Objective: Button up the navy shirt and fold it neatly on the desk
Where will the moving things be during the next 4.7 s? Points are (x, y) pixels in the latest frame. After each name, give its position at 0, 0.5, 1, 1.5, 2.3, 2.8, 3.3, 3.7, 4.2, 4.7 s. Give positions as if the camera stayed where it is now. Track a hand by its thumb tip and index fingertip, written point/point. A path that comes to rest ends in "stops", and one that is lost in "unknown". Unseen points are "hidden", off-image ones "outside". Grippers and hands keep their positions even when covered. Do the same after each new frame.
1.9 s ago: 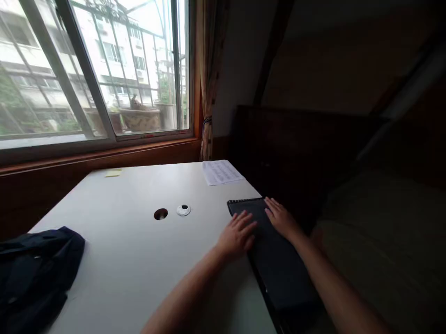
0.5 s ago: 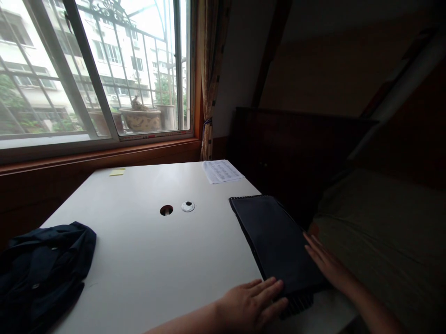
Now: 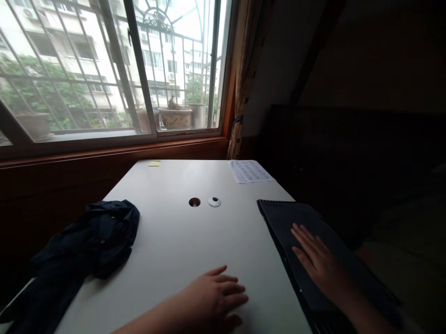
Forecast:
navy short-sleeved button shirt: (87, 249) (87, 249) (86, 250) (137, 255) (175, 264) (171, 269) (172, 277) (198, 267) (191, 269) (189, 272)
left hand: (243, 326)/(253, 301) (110, 242)/(103, 225) (128, 223)/(136, 212) (231, 318)/(249, 302) (119, 290)/(126, 263) (124, 321)/(140, 311) outside (56, 291)/(86, 276) (94, 275)/(93, 261) (110, 294)/(112, 296)
right hand: (295, 251)/(289, 230) (249, 269)/(239, 250) (244, 274)/(233, 256) (225, 284)/(214, 259) (271, 264)/(262, 262) (193, 227)/(188, 215) (200, 210)/(201, 204) (287, 211)/(279, 207) (245, 248)/(239, 234) (189, 230)/(188, 226)

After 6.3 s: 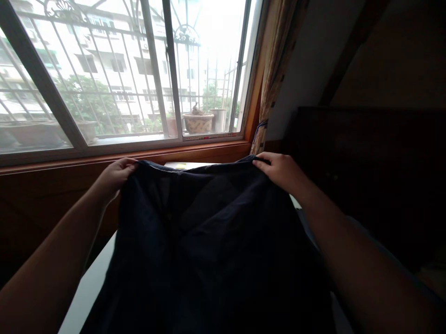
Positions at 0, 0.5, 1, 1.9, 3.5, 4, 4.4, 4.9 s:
navy short-sleeved button shirt: (206, 250) (213, 266) (219, 266) (218, 274) (217, 272) (220, 277) (222, 281) (225, 287)
left hand: (141, 165)/(140, 164) (166, 180)/(165, 180) (179, 217)/(179, 202) (203, 232)/(204, 214) (128, 278)/(130, 253) unknown
right hand: (254, 162)/(251, 161) (248, 195)/(247, 193) (258, 208)/(253, 205) (242, 221)/(244, 207) (310, 300)/(295, 279) unknown

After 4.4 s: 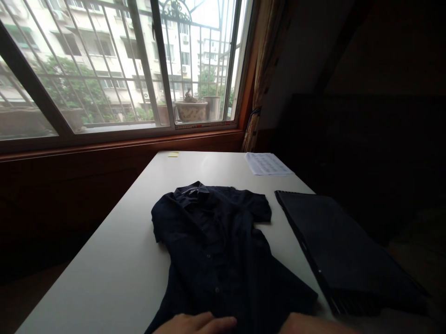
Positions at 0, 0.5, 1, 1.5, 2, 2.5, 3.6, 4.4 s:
navy short-sleeved button shirt: (210, 255) (212, 260) (210, 255) (204, 255) (204, 256) (203, 250) (203, 236) (204, 235)

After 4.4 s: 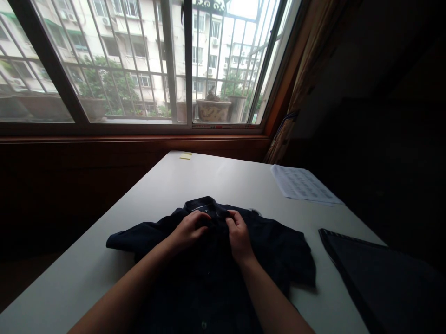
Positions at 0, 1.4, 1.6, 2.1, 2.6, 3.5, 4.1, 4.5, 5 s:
left hand: (208, 228)/(212, 221) (211, 225)/(212, 225) (211, 226)/(212, 226) (212, 227)/(212, 227) (211, 228)/(210, 229) (210, 231)/(210, 224) (210, 230)/(210, 227) (210, 228)/(212, 229) (210, 227)/(212, 230)
right hand: (227, 216)/(224, 214) (212, 221)/(213, 225) (214, 221)/(216, 223) (220, 217)/(224, 212) (215, 220)/(219, 217) (214, 220)/(219, 220) (214, 220)/(220, 220) stops

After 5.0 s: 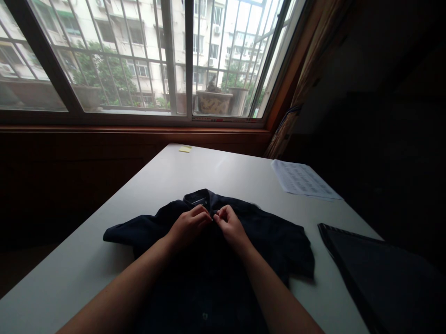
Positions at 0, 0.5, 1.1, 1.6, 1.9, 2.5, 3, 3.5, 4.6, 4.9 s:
right hand: (214, 215)/(221, 217) (214, 214)/(222, 216) (214, 216)/(221, 216) (214, 216)/(218, 213) (214, 216)/(216, 214) (213, 216)/(216, 212) stops

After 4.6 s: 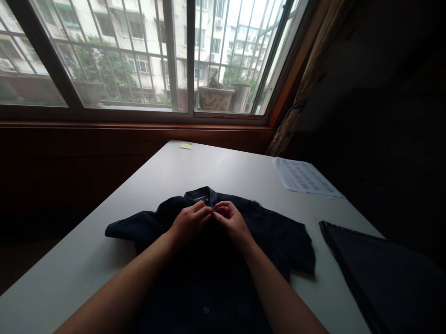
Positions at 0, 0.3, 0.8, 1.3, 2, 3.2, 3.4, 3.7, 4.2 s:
left hand: (211, 216)/(213, 214) (211, 216)/(215, 213) (210, 214)/(211, 216) (208, 212)/(210, 213) (209, 214)/(210, 213) (209, 212)/(205, 210) (210, 212)/(205, 210) (211, 212)/(206, 210) (208, 212)/(203, 208)

